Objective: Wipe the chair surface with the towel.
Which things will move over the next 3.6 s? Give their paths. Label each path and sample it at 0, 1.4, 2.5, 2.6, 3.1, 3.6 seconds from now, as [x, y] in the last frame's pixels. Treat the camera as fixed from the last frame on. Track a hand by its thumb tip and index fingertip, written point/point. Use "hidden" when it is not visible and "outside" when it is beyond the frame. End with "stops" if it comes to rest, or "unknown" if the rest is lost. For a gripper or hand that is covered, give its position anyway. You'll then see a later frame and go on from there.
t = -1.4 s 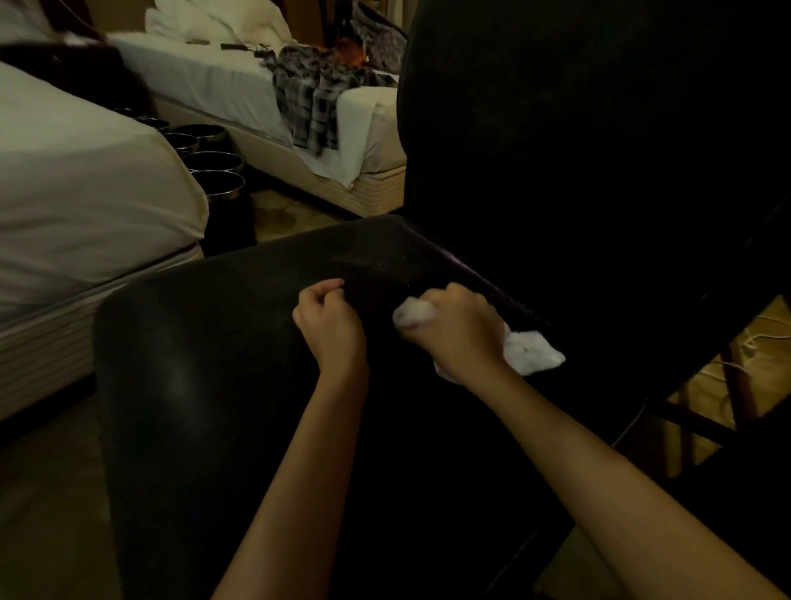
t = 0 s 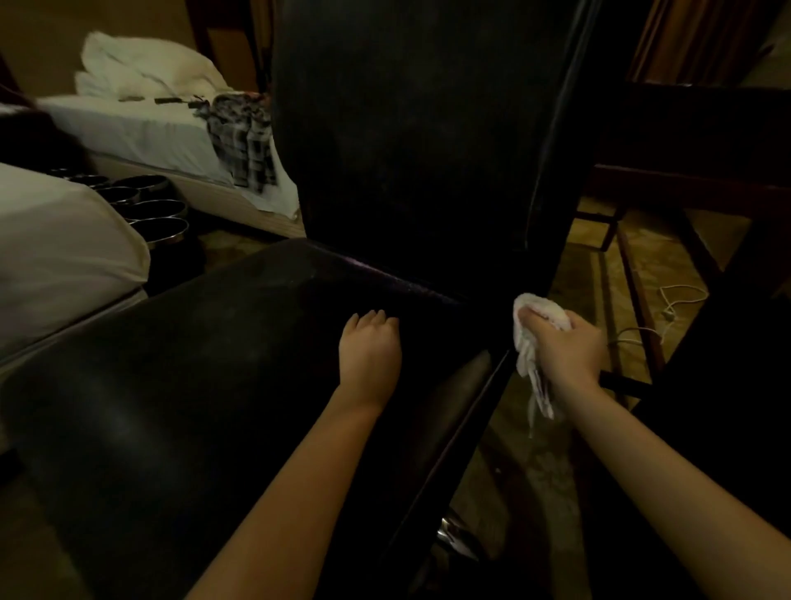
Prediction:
white towel with pink stain: [531, 340] [351, 266] [309, 267] [305, 268] [328, 267] [330, 264]
black leather office chair: [371, 278] [305, 249] [268, 261] [268, 261] [277, 259] [264, 275]
left hand: [397, 327]/[397, 311] [298, 265]/[323, 271] [260, 288]/[293, 283] [271, 282]/[295, 278] [138, 306]/[116, 305] [91, 305]/[110, 352]
right hand: [524, 310]/[527, 322] [334, 243]/[342, 258] [288, 245]/[299, 255] [289, 244]/[298, 252] [311, 236]/[321, 253] [268, 246]/[282, 261]

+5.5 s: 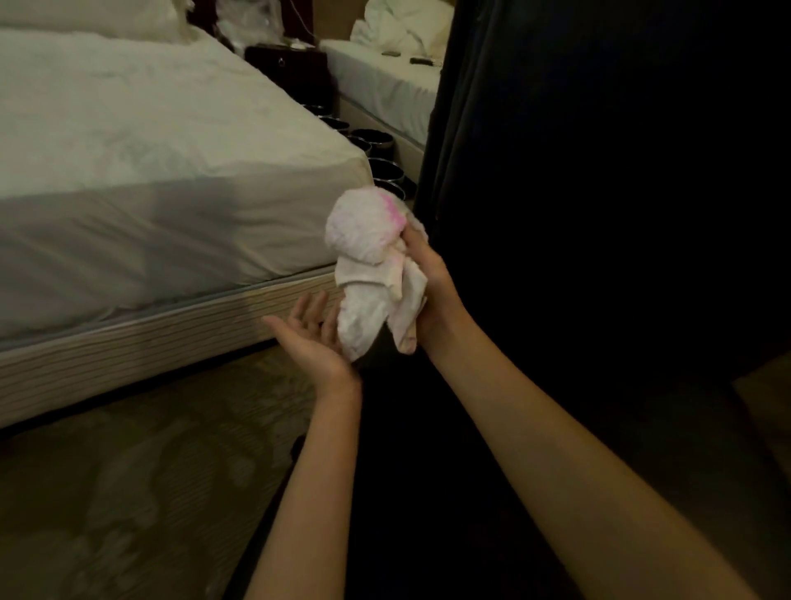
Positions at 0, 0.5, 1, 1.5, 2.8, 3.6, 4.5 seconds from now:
white towel with pink stain: [374, 262] [523, 350] [645, 538] [596, 353] [387, 368] [334, 303] [326, 361]
black leather office chair: [569, 346] [569, 346] [569, 346] [514, 350] [518, 333] stops
left hand: [269, 314]/[314, 291] [456, 392]/[460, 372] [507, 472]/[531, 454] [376, 427]/[352, 390] [242, 467]/[254, 434] [264, 442]/[276, 419] [228, 434]/[274, 407]
right hand: [401, 226]/[379, 235] [565, 307]/[540, 298] outside/[628, 447] [593, 344]/[595, 326] [354, 329]/[376, 336] [332, 298]/[343, 286] [303, 363]/[318, 352]

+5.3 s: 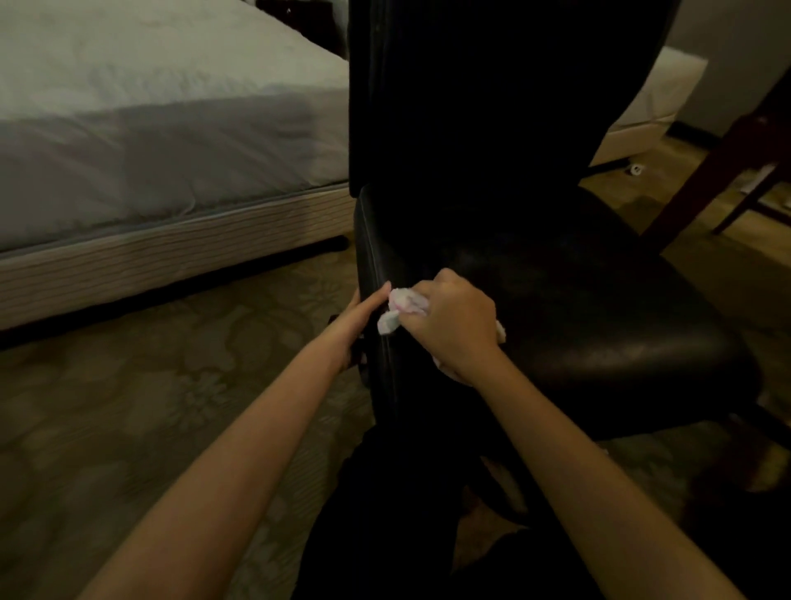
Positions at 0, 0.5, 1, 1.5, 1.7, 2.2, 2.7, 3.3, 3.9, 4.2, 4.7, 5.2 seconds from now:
white towel with pink stain: [408, 309] [503, 461] [529, 276] [469, 280] [523, 316] [489, 216] [450, 260] [517, 155] outside outside outside outside
black leather office chair: [494, 223] [480, 234] [472, 220] [479, 219] [481, 217] [474, 208] [481, 185] [481, 185] [481, 185] [481, 185] [480, 177] [500, 179]
left hand: [400, 283]/[387, 289] [415, 308]/[391, 293] [411, 305]/[365, 283] [396, 257]/[389, 234] [397, 258]/[392, 235] [395, 239]/[384, 233] [387, 239]/[378, 217] [432, 213]/[436, 215] outside outside outside outside
right hand: [399, 299]/[412, 295] [476, 428]/[473, 425] [516, 240]/[520, 249] [454, 270]/[462, 269] [482, 300]/[480, 302] [464, 184]/[474, 185] [422, 229]/[441, 248] [508, 97]/[501, 137] outside outside outside outside

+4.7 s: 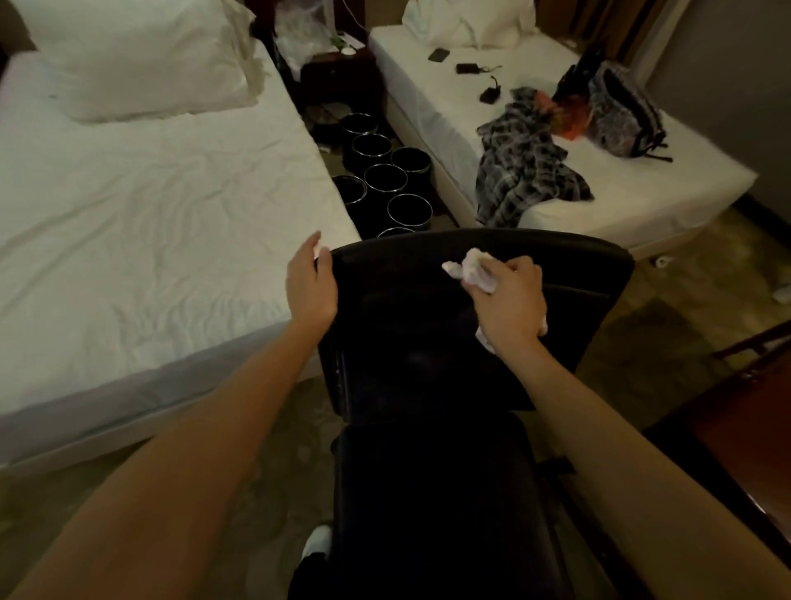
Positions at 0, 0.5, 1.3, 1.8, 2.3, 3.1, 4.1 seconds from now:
white towel with pink stain: [477, 275] [340, 303] [402, 294] [585, 359] [490, 280] [576, 301] [555, 267]
left hand: [323, 252]/[327, 238] [328, 250]/[345, 254] [329, 260]/[331, 249] [453, 283]/[448, 231] [429, 257]/[438, 230] [434, 276]/[443, 233] [450, 243]/[437, 217]
right hand: [469, 276]/[481, 264] [326, 329]/[330, 312] [406, 311]/[405, 297] [567, 338]/[575, 346] [497, 322]/[488, 295] [583, 280]/[594, 275] [561, 213]/[570, 227]

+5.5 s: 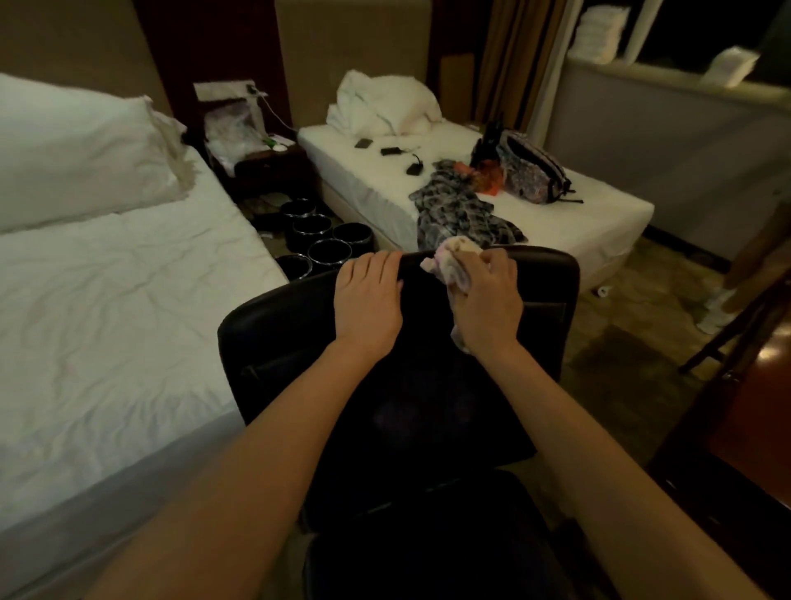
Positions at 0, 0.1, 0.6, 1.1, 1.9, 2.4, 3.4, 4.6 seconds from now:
white towel with pink stain: [452, 265] [452, 268] [426, 298] [526, 358] [464, 355] [460, 346] [415, 407] [377, 369]
black leather office chair: [408, 445] [408, 451] [400, 420] [357, 436] [366, 432] [369, 434] [384, 455] [396, 475]
left hand: [397, 279]/[390, 256] [400, 281]/[392, 259] [395, 272]/[384, 248] [413, 327]/[416, 289] [431, 314]/[424, 291] [420, 315]/[424, 288] [460, 333]/[422, 307] [332, 413]/[325, 368]
right hand: [455, 286]/[457, 254] [459, 287]/[458, 259] [435, 312]/[429, 288] [525, 340]/[524, 337] [459, 363]/[464, 343] [458, 355]/[459, 338] [407, 420]/[404, 399] [371, 382]/[378, 359]

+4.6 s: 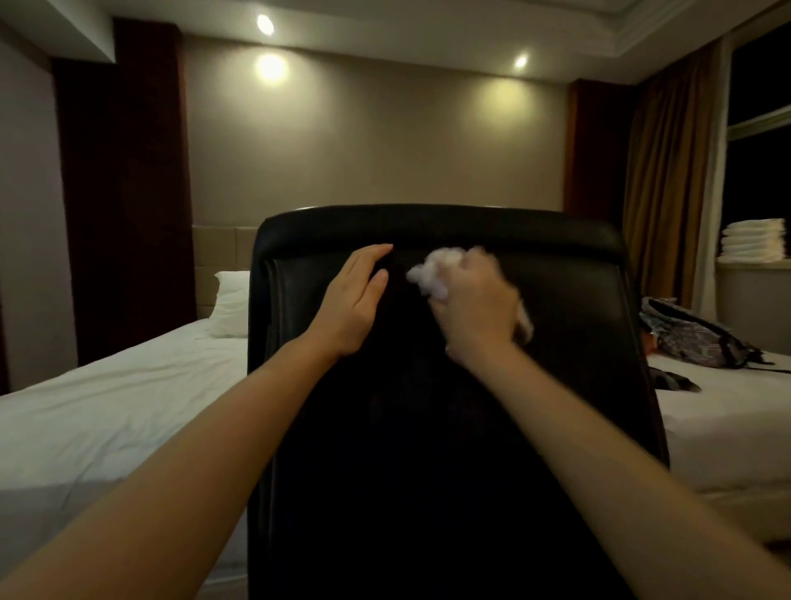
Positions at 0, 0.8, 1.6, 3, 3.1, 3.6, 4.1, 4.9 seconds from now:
white towel with pink stain: [441, 275] [368, 299] [315, 310] [324, 284] [322, 324] [333, 306] [338, 446] [383, 480]
black leather office chair: [451, 445] [480, 449] [488, 435] [480, 439] [482, 439] [492, 452] [490, 495] [516, 504]
left hand: [384, 270]/[389, 243] [299, 258]/[299, 237] [218, 270]/[269, 251] [292, 344]/[327, 353] [297, 347]/[331, 356] [301, 346]/[331, 358] [332, 357]/[331, 375] [343, 372]/[320, 372]
right hand: [433, 285]/[444, 266] [364, 312]/[366, 289] [300, 318]/[309, 284] [311, 294]/[323, 272] [315, 346]/[323, 320] [318, 323]/[337, 301] [312, 474]/[333, 445] [358, 498]/[371, 478]

